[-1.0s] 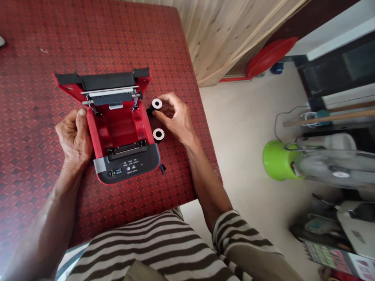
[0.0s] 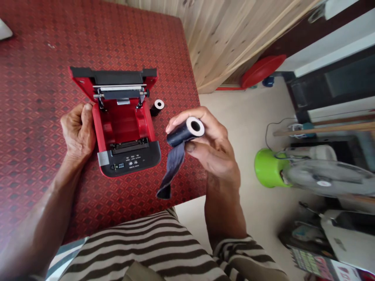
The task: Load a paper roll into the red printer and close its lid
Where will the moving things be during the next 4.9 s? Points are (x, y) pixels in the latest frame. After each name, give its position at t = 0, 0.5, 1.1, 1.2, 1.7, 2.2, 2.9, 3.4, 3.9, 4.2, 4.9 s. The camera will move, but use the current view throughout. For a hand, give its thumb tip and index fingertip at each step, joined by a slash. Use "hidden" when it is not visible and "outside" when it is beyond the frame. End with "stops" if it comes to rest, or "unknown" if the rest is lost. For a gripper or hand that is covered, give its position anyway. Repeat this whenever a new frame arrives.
red and black printer lid: (115, 82) (115, 82) (115, 82) (115, 82) (115, 82) (118, 97) (123, 117) (123, 117) (116, 80) stops
black roll with white core: (185, 132) (122, 128) (121, 129) (120, 128) (125, 127) stops
right hand: (182, 144)/(174, 126) (126, 130)/(116, 129) (125, 126)/(115, 127) (125, 127)/(114, 128) (140, 155)/(128, 154) (141, 163)/(136, 152) (137, 167)/(140, 153) (141, 167)/(142, 157) (167, 150)/(163, 149) (166, 147)/(159, 151) (165, 146)/(158, 151)

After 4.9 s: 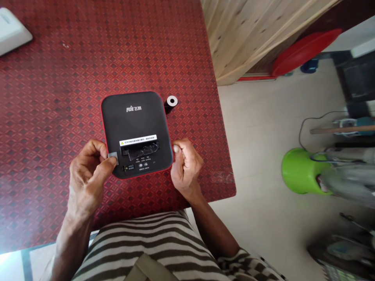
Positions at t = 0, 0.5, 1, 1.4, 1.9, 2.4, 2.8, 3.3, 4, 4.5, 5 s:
black roll with white core: (171, 103) (171, 103) (171, 103) (171, 103) (171, 103) (171, 103) (171, 103) (198, 95) (129, 128) (129, 130) (135, 130)
black roll with white core: (134, 126) (134, 126) (129, 127) (128, 129) (200, 120) (174, 134) stops
left hand: (113, 156)/(106, 160) (115, 156)/(105, 160) (92, 121)/(95, 139) (102, 122)/(101, 142) (103, 123)/(100, 142) (104, 123)/(100, 142) (104, 122)/(100, 142) (104, 122)/(103, 141) (104, 123)/(100, 143) stops
right hand: (177, 148)/(169, 152) (175, 148)/(168, 152) (134, 128)/(129, 128) (131, 127)/(126, 128) (190, 134)/(201, 113) (172, 140)/(170, 131) (186, 121)/(184, 110) (185, 110)/(185, 90) (133, 125)/(127, 127) (131, 125)/(130, 130) (144, 162)/(138, 155)

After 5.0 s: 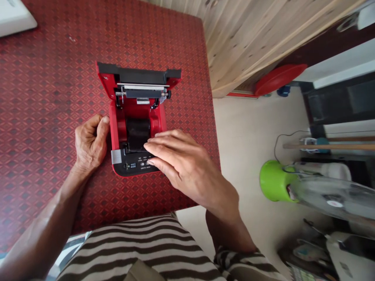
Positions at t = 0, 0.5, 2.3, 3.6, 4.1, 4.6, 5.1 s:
black roll with white core: (138, 128) (138, 128) (138, 128) (138, 128) (137, 127) (132, 129) (192, 93)
left hand: (109, 118)/(101, 139) (117, 70)/(110, 29) (114, 153)/(105, 159) (117, 151)/(109, 160) (96, 127)/(97, 144) (103, 110)/(100, 128) (104, 111)/(102, 128)
right hand: (149, 161)/(143, 153) (156, 163)/(151, 152) (178, 155)/(174, 154) (177, 156)/(173, 152) (146, 129)/(139, 127) (134, 127)/(131, 128) (184, 101)/(190, 92)

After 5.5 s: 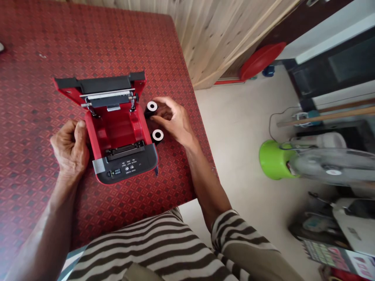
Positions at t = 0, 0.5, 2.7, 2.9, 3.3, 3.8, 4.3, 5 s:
red and black printer lid: (102, 87) (102, 87) (102, 87) (114, 114) (115, 123) (115, 124) (103, 89) (103, 89)
black roll with white core: (157, 137) (157, 136) (118, 136) stops
left hand: (83, 123)/(83, 141) (84, 123)/(84, 141) (28, 93)/(42, 55) (88, 157)/(90, 113) (115, 179)/(114, 146) (127, 180)/(116, 148) unknown
right hand: (152, 118)/(153, 105) (157, 143)/(155, 132) (133, 188)/(130, 164) (137, 184)/(135, 163) (139, 180)/(136, 162) (142, 180)/(139, 162) (145, 181)/(142, 166) (156, 178)/(154, 167)

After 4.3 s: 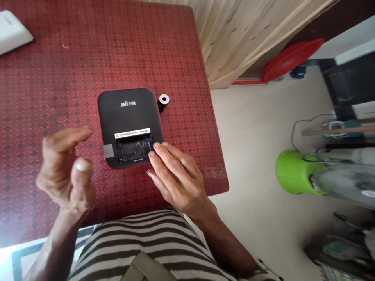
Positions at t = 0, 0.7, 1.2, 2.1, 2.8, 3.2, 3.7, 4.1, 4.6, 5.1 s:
black roll with white core: (163, 101) (163, 101) (163, 101) (163, 101) (163, 101) (163, 101) (163, 101) (163, 101) (189, 98) (124, 124)
black roll with white core: (129, 123) (129, 123) (129, 123) (129, 123) (122, 124) (175, 108) (166, 130) stops
right hand: (151, 171)/(149, 154) (162, 167)/(161, 156) (165, 160)/(161, 148) (147, 126)/(138, 124) (123, 117)/(121, 120) (167, 126)/(170, 106) (163, 138)/(162, 127) (174, 117)/(172, 107) (174, 116)/(167, 89) (127, 119)/(125, 123)

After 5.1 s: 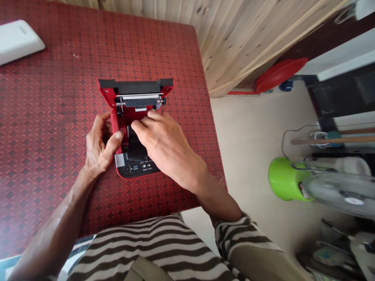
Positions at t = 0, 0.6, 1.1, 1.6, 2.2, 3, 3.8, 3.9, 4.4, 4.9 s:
red and black printer lid: (137, 90) (137, 90) (137, 90) (137, 90) (137, 90) (137, 90) (137, 90) (139, 88) (140, 120) (139, 122)
left hand: (122, 132)/(118, 116) (122, 133)/(119, 117) (92, 105)/(98, 73) (119, 152)/(117, 129) (136, 154)/(140, 143) (127, 165)/(141, 155) unknown
right hand: (139, 129)/(134, 133) (140, 133)/(129, 135) (152, 169)/(144, 158) (149, 151)/(137, 146) (151, 139)/(146, 142) (162, 159)/(157, 155) (149, 175)/(145, 164) (147, 176)/(144, 164) (148, 178)/(146, 163) (151, 180)/(149, 167)

